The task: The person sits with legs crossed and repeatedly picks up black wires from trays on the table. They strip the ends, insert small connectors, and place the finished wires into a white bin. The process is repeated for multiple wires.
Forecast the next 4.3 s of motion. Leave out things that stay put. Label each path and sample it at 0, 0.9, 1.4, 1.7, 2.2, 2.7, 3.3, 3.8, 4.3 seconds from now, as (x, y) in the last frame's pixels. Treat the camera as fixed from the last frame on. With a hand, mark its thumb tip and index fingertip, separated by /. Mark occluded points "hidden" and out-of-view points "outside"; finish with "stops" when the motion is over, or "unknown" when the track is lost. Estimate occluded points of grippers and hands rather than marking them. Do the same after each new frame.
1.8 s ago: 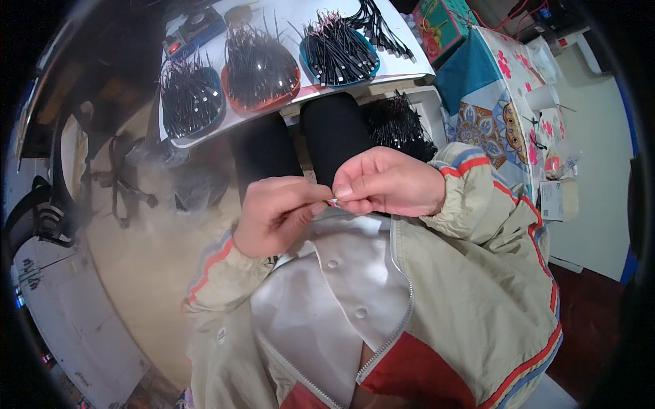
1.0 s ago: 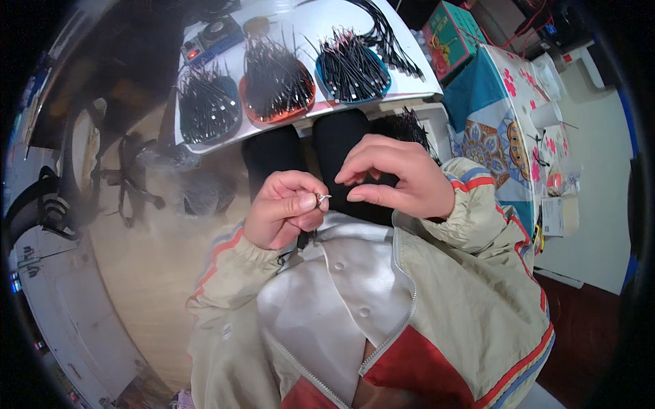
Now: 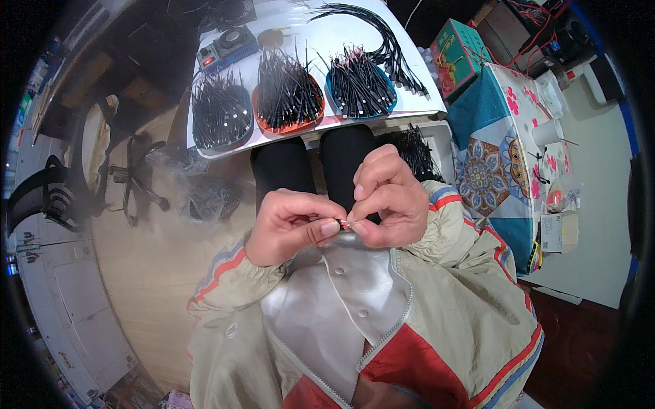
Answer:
black multi-connector cable bundle: (341, 224) (267, 104) (258, 53) (260, 53) (260, 55) (198, 76) (198, 77) (197, 75) (253, 115)
left hand: (335, 226)/(343, 221) (247, 51)/(250, 38) (263, 43)/(261, 40) (266, 42)/(264, 40) (266, 43)/(267, 40) (213, 46)/(212, 47) (216, 46)/(216, 44) (214, 47)/(215, 45) (218, 19)/(216, 20)
right hand: (352, 224)/(356, 220) (347, 172)/(343, 164) (334, 194)/(327, 182) (333, 197)/(327, 183) (334, 197)/(328, 184) (334, 190)/(327, 180) (335, 191)/(328, 180) (335, 191)/(329, 180) (332, 175)/(329, 170)

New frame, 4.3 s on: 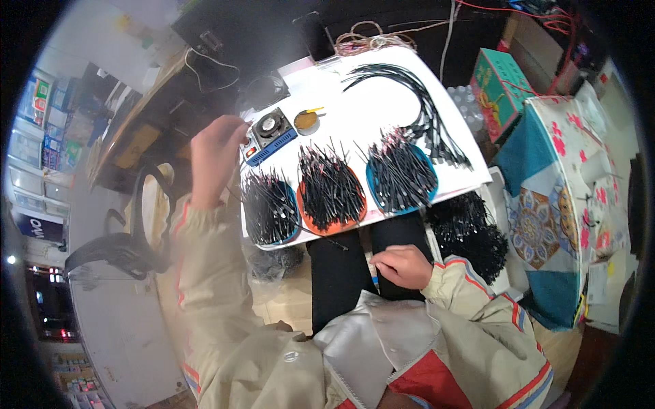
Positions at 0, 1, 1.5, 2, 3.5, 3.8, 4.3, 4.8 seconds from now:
black multi-connector cable bundle: (297, 223) (481, 236) hidden hidden hidden hidden hidden hidden
black multi-connector cable bundle: hidden hidden hidden hidden (337, 272) (348, 284) (358, 271) (366, 301)
left hand: (244, 127)/(242, 126) (336, 278)/(340, 271) (267, 234)/(267, 230) (265, 178)/(258, 183) (322, 249)/(336, 240) (341, 264)/(355, 254) (352, 271)/(362, 264) (357, 291)/(368, 292)
right hand: (377, 267)/(374, 263) (489, 229)/(487, 235) (468, 218)/(474, 224) (390, 229)/(402, 231) (339, 267)/(348, 262) (370, 259)/(368, 250) (367, 277)/(371, 273) (370, 289)/(370, 283)

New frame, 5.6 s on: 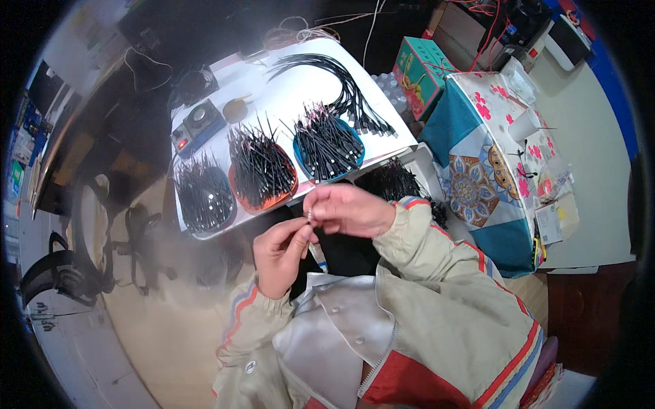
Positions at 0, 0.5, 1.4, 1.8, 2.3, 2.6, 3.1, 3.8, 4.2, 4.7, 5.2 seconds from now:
black multi-connector cable bundle: (310, 225) (285, 216) (306, 235) (311, 242) (319, 262) (326, 248) (314, 228) (335, 208) (316, 179) (322, 237) (324, 246)
left hand: (307, 228)/(310, 221) (278, 204)/(286, 199) (296, 218)/(303, 208) (301, 223)/(312, 219) (308, 236)/(323, 237) (324, 251)/(330, 240) (313, 217)/(322, 211) (331, 176)/(342, 177) (317, 128)/(328, 126) (315, 220)/(324, 209) (320, 230)/(325, 219)
right hand: (315, 208)/(310, 210) (334, 121)/(341, 122) (319, 214)/(315, 204) (321, 219)/(322, 211) (326, 226)/(323, 224) (331, 234)/(328, 231) (364, 106)/(370, 107) (361, 214)/(361, 215) (319, 263)/(326, 258) (349, 202)/(333, 198) (333, 225)/(335, 221)

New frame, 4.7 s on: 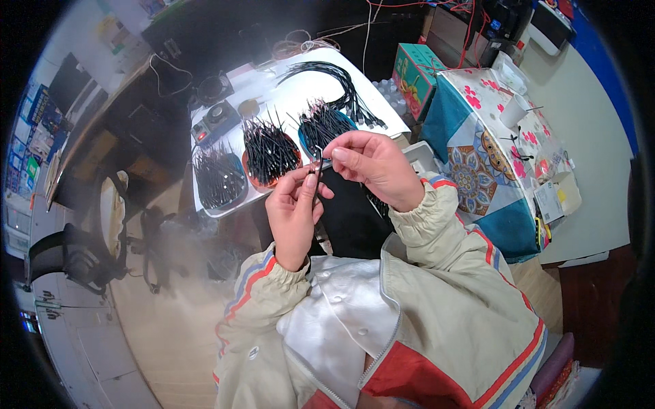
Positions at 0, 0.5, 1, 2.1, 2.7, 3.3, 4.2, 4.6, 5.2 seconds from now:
black multi-connector cable bundle: (317, 189) (318, 194) (319, 210) (320, 216) (331, 202) (333, 200) (325, 214) (324, 217) (305, 246)
left hand: (311, 176)/(320, 170) (315, 180)/(320, 173) (310, 183)/(319, 181) (311, 200)/(322, 195) (327, 200)/(338, 202) (330, 203)/(340, 202) (324, 198)/(337, 202) (327, 203)/(337, 203) (316, 210)/(326, 214)
right hand: (336, 152)/(325, 153) (325, 173)/(326, 172) (338, 184)/(336, 173) (338, 186)/(329, 177) (338, 185)/(334, 189) (336, 184)/(336, 192) (329, 185)/(325, 184) (328, 191)/(326, 186) (316, 203)/(334, 206)

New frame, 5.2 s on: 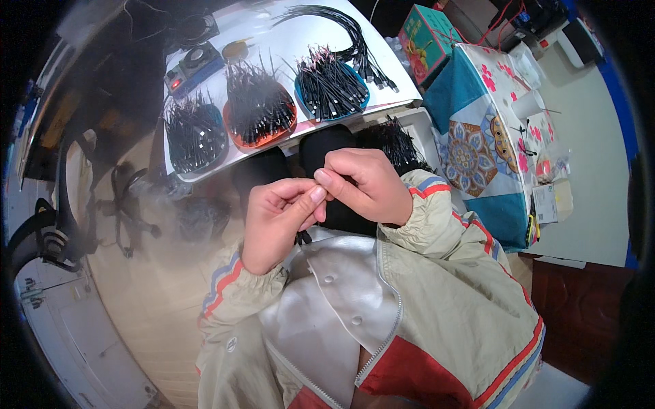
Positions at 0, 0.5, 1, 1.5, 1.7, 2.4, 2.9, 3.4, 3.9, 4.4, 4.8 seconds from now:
black multi-connector cable bundle: (304, 233) (304, 226) (319, 203) (322, 197) (322, 200) (318, 211) (310, 238) (312, 253) (307, 241) (312, 265) (312, 218)
left hand: (320, 190)/(331, 193) (313, 205)/(324, 211) (316, 206)/(324, 211) (321, 210)/(319, 196) (316, 213)/(315, 199) (312, 220)/(318, 212) (298, 214)/(307, 210) (285, 214)/(299, 219) (301, 225)/(311, 219) (296, 227)/(311, 227) (299, 215)/(302, 205)
right hand: (322, 181)/(340, 184) (348, 193)/(331, 163) (347, 205)/(336, 193) (336, 200)/(340, 197) (334, 202)/(331, 206) (341, 201)/(335, 190) (329, 203)/(330, 198) (325, 218)/(314, 204) (324, 219)/(321, 222) (324, 227)/(325, 220) (318, 213)/(318, 206)

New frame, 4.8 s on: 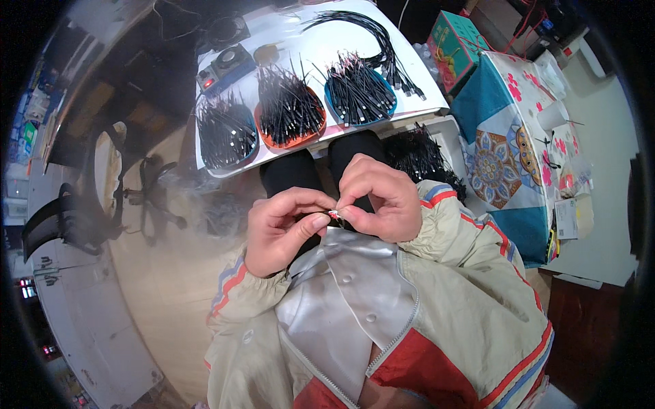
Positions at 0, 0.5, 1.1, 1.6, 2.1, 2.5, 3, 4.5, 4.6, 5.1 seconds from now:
black multi-connector cable bundle: (335, 218) (253, 133) (253, 69) (254, 73) (208, 94) (200, 100) (201, 99) (549, 200) (540, 206) (437, 173)
left hand: (323, 214)/(327, 206) (223, 68)/(224, 66) (258, 59)/(257, 57) (260, 60)/(259, 59) (234, 52)/(232, 51) (215, 67)/(211, 69) (216, 66)/(212, 66) (597, 161)/(597, 147) (583, 179)/(584, 166) (330, 189)/(334, 185)
right hand: (341, 214)/(342, 207) (339, 184)/(339, 181) (342, 190)/(342, 184) (343, 192)/(344, 184) (344, 190)/(345, 185) (343, 189)/(344, 183) (344, 190)/(344, 183) (499, 210)/(535, 166) (496, 204)/(521, 174) (438, 178)/(442, 180)

